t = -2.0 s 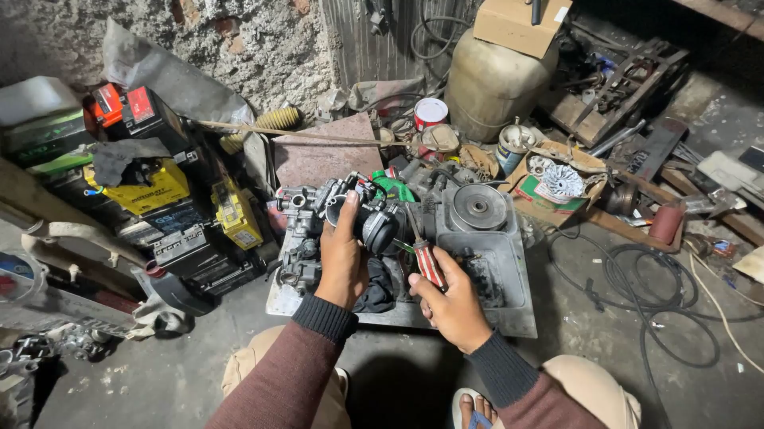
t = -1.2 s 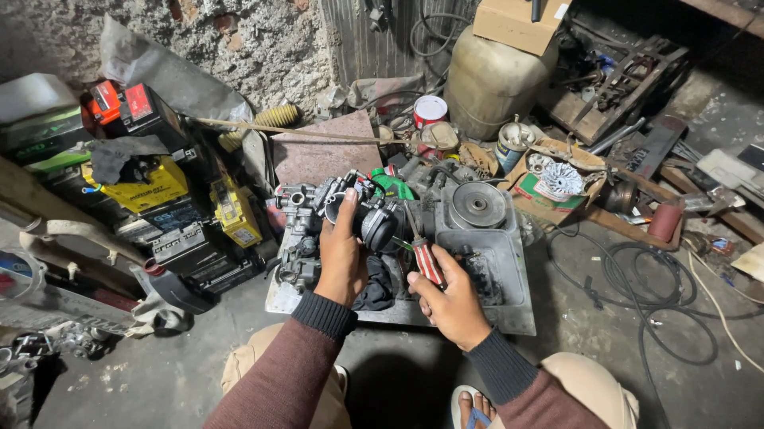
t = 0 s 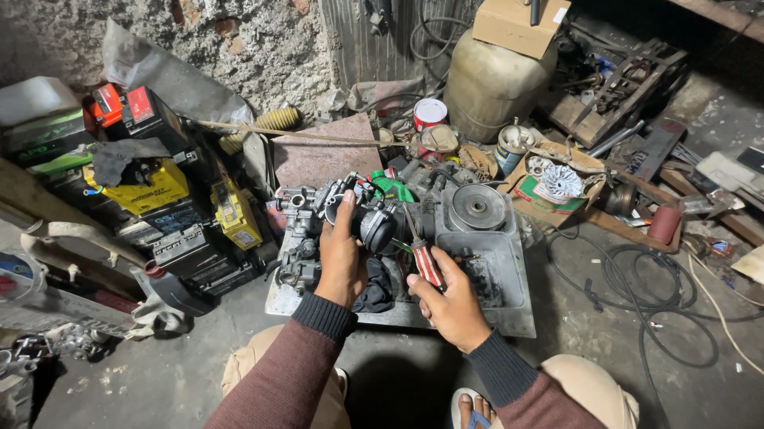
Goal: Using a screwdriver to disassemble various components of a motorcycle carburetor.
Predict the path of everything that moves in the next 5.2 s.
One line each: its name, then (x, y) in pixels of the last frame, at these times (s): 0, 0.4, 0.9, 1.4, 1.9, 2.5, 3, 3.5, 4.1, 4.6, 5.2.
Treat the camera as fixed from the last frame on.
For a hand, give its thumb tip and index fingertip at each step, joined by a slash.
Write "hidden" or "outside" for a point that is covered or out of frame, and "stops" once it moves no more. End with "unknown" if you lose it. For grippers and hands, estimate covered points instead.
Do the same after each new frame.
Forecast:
screwdriver with American flag handle: (421, 251) (422, 252) (421, 252) (422, 251) (426, 250) (442, 252) (431, 258) (427, 259) (431, 276) stops
left hand: (353, 187)/(352, 202) (351, 186)/(351, 202) (352, 187)/(346, 203) (351, 189)/(343, 207) (353, 187)/(352, 200) (347, 190)/(368, 189) (343, 186)/(356, 188) (349, 186)/(358, 193) (366, 202)/(323, 211) (363, 207)/(323, 218) (360, 203)/(323, 218)
right hand: (410, 277)/(430, 249) (410, 277)/(429, 249) (410, 278)/(430, 250) (411, 278)/(428, 249) (415, 275)/(427, 251) (441, 273)/(440, 254) (435, 280)/(438, 256) (431, 281)/(433, 258) (435, 284)/(419, 283) (430, 291)/(418, 289) (433, 282)/(422, 271)

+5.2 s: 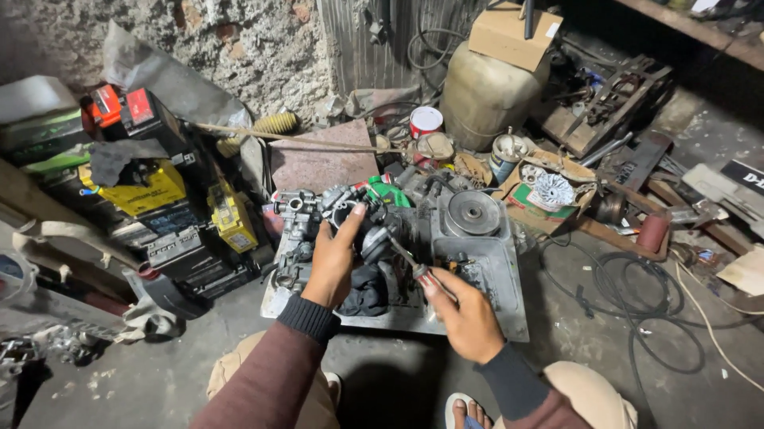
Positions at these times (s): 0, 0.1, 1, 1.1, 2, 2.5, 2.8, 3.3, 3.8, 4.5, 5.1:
screwdriver with American flag handle: (425, 276) (422, 273) (428, 269) (427, 267) (431, 262) (433, 253) stops
left hand: (360, 207)/(321, 222) (353, 205)/(322, 224) (357, 204)/(322, 226) (355, 204)/(323, 227) (351, 204)/(322, 231) (346, 208)/(327, 226) (345, 211)/(327, 227) stops
right hand: (430, 286)/(419, 276) (447, 289)/(435, 280) (453, 278)/(448, 278) (454, 278)/(451, 277) (457, 265)/(445, 268) (449, 272)/(456, 251) (474, 261)/(467, 253) (461, 264)/(474, 251) (466, 259)/(451, 263) (478, 257)/(457, 256) (459, 267)/(463, 256)

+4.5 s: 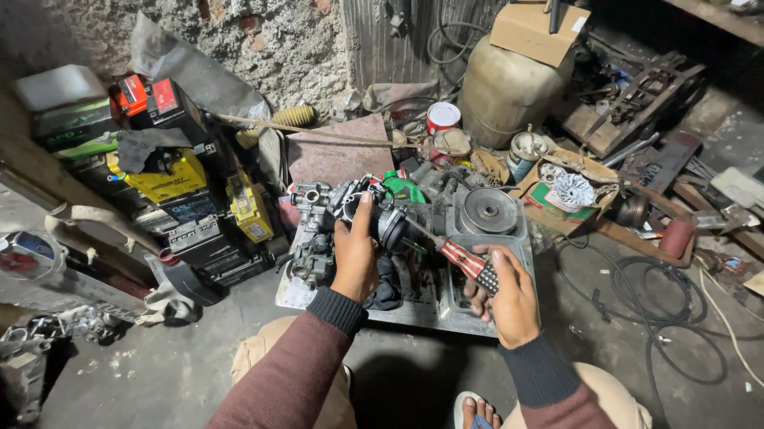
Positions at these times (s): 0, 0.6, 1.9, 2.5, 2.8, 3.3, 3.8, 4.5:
right hand: (496, 253)/(474, 252) (477, 262)/(481, 252) (492, 255)/(482, 246) (493, 254)/(474, 251) (488, 256)/(475, 249) (489, 255)/(473, 250) (488, 256)/(473, 249) (494, 253)/(475, 248)

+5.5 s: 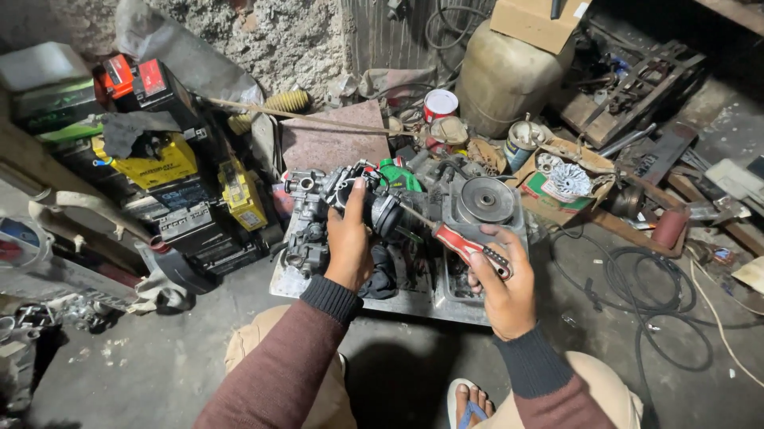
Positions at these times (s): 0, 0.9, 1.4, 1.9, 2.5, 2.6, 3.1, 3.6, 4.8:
right hand: (475, 254)/(484, 229) (479, 249)/(480, 228) (489, 245)/(469, 236) (480, 251)/(477, 232) (477, 251)/(485, 226) (471, 254)/(483, 228) (472, 253)/(476, 230) (492, 245)/(473, 236) (468, 254)/(486, 228)

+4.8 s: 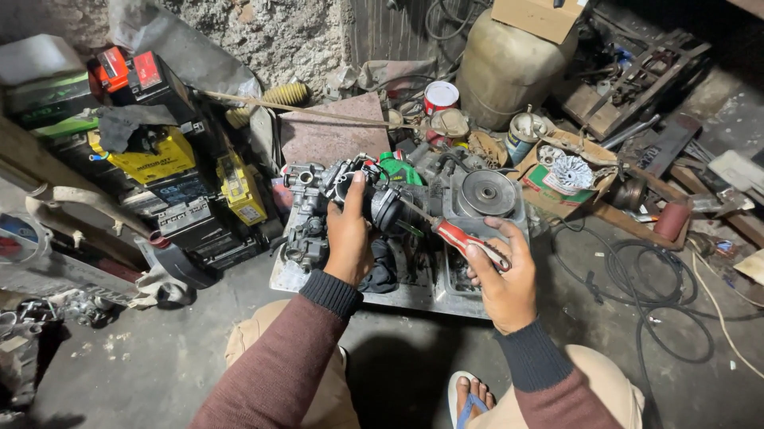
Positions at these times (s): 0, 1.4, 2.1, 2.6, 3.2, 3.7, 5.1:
right hand: (470, 249)/(488, 222) (489, 240)/(493, 226) (483, 243)/(495, 225) (495, 239)/(492, 226) (496, 237)/(489, 229) (514, 231)/(490, 230) (500, 233)/(485, 229)

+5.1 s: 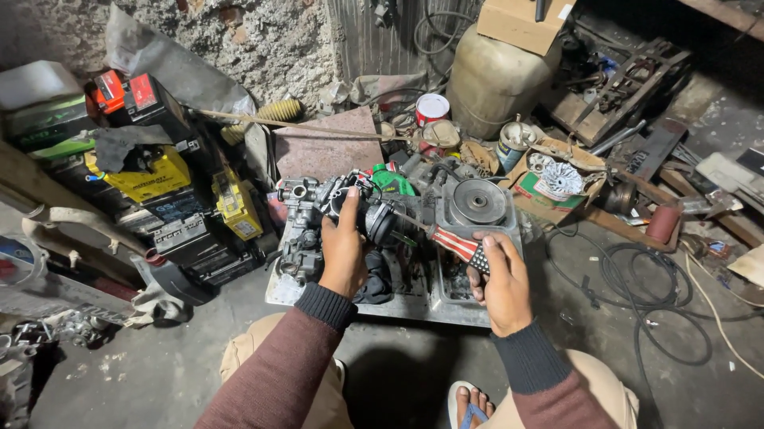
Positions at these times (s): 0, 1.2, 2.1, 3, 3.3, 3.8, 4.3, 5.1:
right hand: (488, 239)/(473, 236) (493, 238)/(475, 237) (475, 246)/(482, 232) (472, 249)/(479, 233) (486, 243)/(477, 235) (486, 241)/(474, 237) (477, 247)/(482, 234) (476, 247)/(470, 242)

